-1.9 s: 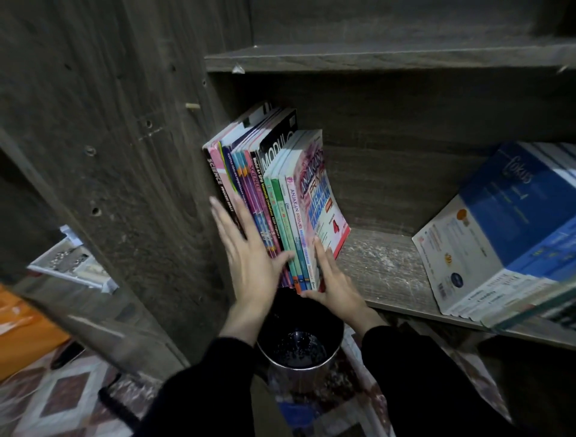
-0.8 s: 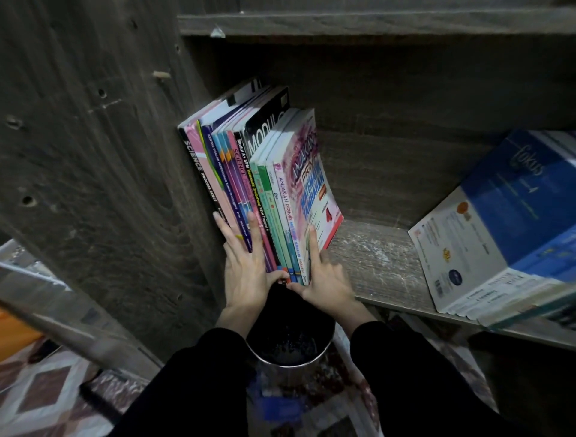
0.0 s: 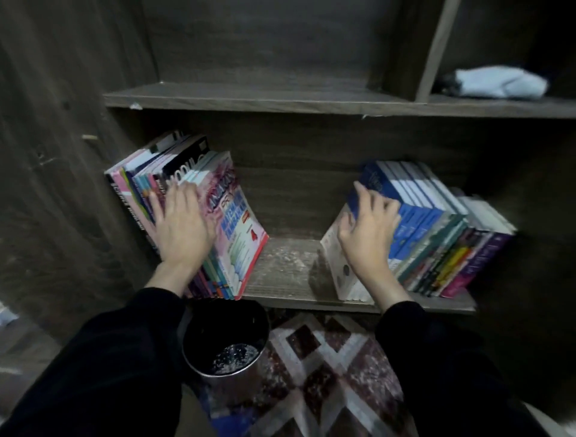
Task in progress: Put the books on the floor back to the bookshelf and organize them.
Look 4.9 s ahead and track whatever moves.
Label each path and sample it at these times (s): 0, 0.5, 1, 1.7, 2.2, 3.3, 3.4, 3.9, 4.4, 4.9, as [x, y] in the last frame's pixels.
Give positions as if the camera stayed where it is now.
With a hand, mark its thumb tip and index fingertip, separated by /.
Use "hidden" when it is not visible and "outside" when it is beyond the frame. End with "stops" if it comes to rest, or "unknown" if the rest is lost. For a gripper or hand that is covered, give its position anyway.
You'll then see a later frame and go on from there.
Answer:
three blue and white Fokus textbooks: [373, 216] [373, 216] [361, 229] [289, 218] [239, 228] [239, 222] [240, 222] [241, 222] [239, 218] [237, 215]
left hand: [208, 214]/[188, 183] [206, 215]/[187, 190] [205, 217]/[187, 190] [208, 202]/[191, 187] [234, 205]/[192, 183] [250, 245]/[206, 216] [250, 279]/[216, 244] [234, 296]/[211, 247] [253, 284]/[228, 228] [258, 259]/[233, 219]
right hand: [348, 213]/[361, 184] [387, 212]/[424, 196] [364, 198]/[390, 188] [270, 207]/[279, 179] [214, 238]/[239, 197] [240, 288]/[257, 242] [240, 291]/[258, 242] [239, 289]/[263, 235] [265, 224]/[255, 239] [255, 240]/[250, 245]

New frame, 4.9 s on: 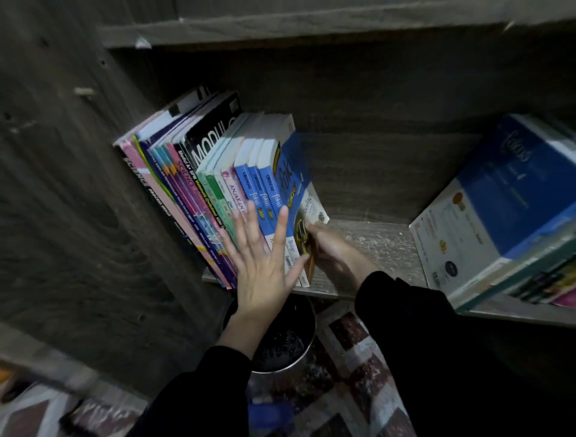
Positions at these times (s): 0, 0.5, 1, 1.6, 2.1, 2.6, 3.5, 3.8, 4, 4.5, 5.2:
blue Fokus textbook and Ekonomi book: [495, 212] [495, 212] [495, 212] [471, 210] [493, 215] [496, 215] [394, 200] [305, 208] [306, 206] [305, 204] [360, 209]
left hand: [308, 251]/[278, 202] [280, 196]/[253, 155] [279, 202]/[250, 162] [279, 202]/[250, 163] [277, 201]/[249, 163] [278, 202]/[250, 163] [278, 198]/[251, 161] [277, 176]/[251, 157] [301, 188]/[253, 160] [309, 198]/[250, 159] [420, 191]/[394, 133]
right hand: [300, 224]/[294, 229] [405, 219]/[401, 195] [548, 199]/outside [511, 193]/[553, 152] [540, 192]/outside [545, 210]/outside [373, 179]/[389, 141] [284, 193]/[285, 153] [289, 269]/[305, 203] [303, 284]/[315, 224] outside

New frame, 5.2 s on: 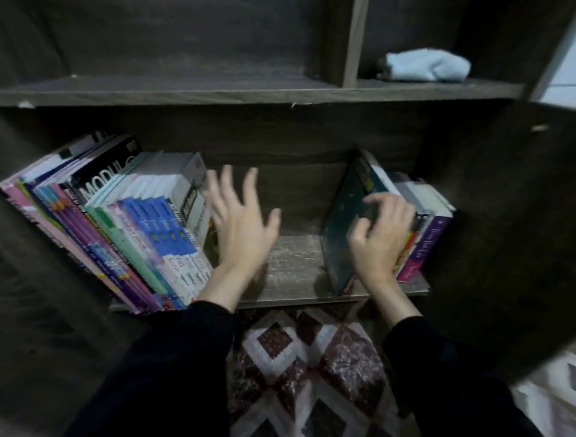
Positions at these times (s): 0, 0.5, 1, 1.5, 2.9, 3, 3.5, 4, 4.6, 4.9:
teal, orange and black Hot Tips books: [351, 216] [366, 218] [358, 215] [257, 229] [221, 215] [199, 204] stops
bunch of comics with Thailand cover: [364, 252] [364, 252] [364, 252] [364, 252] [364, 252] [364, 252] [388, 219] [388, 218] [348, 229] [301, 233]
left hand: [274, 208]/[249, 168] [386, 214]/[385, 183] [367, 212]/[355, 159] [257, 208]/[239, 182] [262, 268]/[260, 249] [304, 247]/[299, 219] [415, 219]/[400, 193] [404, 216]/[397, 186] [345, 204]/[327, 181] [289, 210]/[272, 188]
right hand: [368, 222]/[368, 202] [384, 228]/[380, 202] [375, 232]/[385, 197] [370, 236]/[383, 199] [363, 228]/[376, 200] [368, 225]/[376, 200] [417, 224]/[416, 197] [410, 222]/[415, 199] stops

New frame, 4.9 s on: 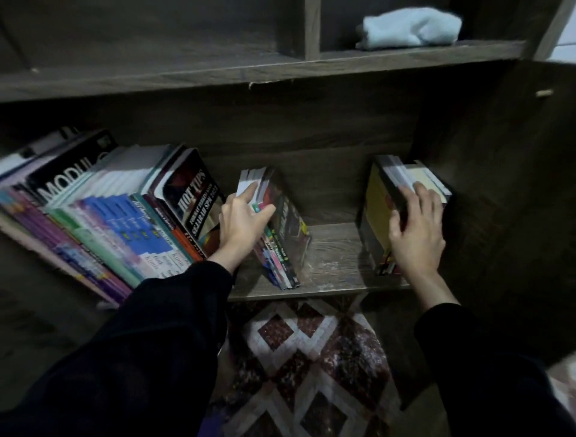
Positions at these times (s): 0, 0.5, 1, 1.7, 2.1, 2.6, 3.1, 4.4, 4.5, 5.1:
bunch of comics with Thailand cover: [277, 227] [238, 227] [230, 220] [223, 221] stops
bunch of small books with purple novel: [400, 209] [400, 209] [400, 209] [400, 209] [409, 215] [360, 217] [271, 218] [255, 223] stops
left hand: [268, 202]/[250, 179] [225, 216]/[209, 189] [251, 273]/[264, 253] [330, 244]/[316, 214] [416, 227]/[413, 181] [361, 222]/[362, 184] [274, 222]/[263, 185] [228, 273]/[215, 233] [208, 269]/[176, 233] [159, 281]/[72, 250]
right hand: [397, 213]/[405, 187] [397, 212]/[404, 186] [394, 213]/[402, 187] [399, 205]/[401, 186] [408, 230]/[447, 194] [344, 255]/[379, 207] [263, 259]/[295, 203] [270, 268]/[283, 246] [233, 287]/[236, 265] [173, 305]/[212, 268]

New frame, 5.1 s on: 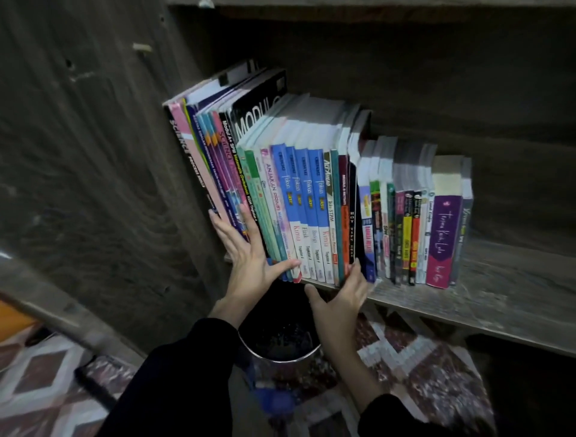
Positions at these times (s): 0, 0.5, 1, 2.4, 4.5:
bunch of small books with purple novel: [430, 225] [430, 225] [429, 223] [416, 213] [416, 235]
left hand: [304, 258]/[238, 201] [355, 237]/[317, 185] [437, 144]/[395, 129] [366, 297]/[380, 273] [261, 370]/[257, 370]
right hand: [307, 285]/[354, 258] [406, 269]/[406, 263] [468, 222]/[451, 228] [386, 260]/[455, 224] [251, 407]/[255, 405]

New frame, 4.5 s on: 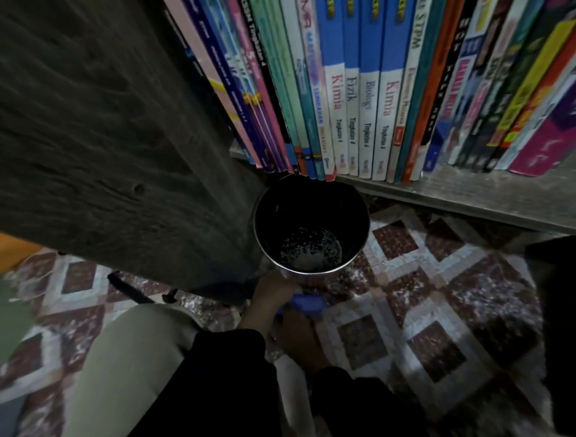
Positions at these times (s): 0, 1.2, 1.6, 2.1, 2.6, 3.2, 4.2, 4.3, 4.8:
bunch of small books with purple novel: [538, 113] [538, 113] [538, 113] [538, 113] outside outside outside stops
blue plastic bookend: [304, 304] [450, 335] outside outside outside outside outside outside outside
left hand: [287, 280]/[283, 279] [462, 258]/[443, 244] outside outside outside outside outside outside outside
right hand: [279, 313]/[283, 310] [472, 264]/[479, 270] outside outside outside outside outside outside outside

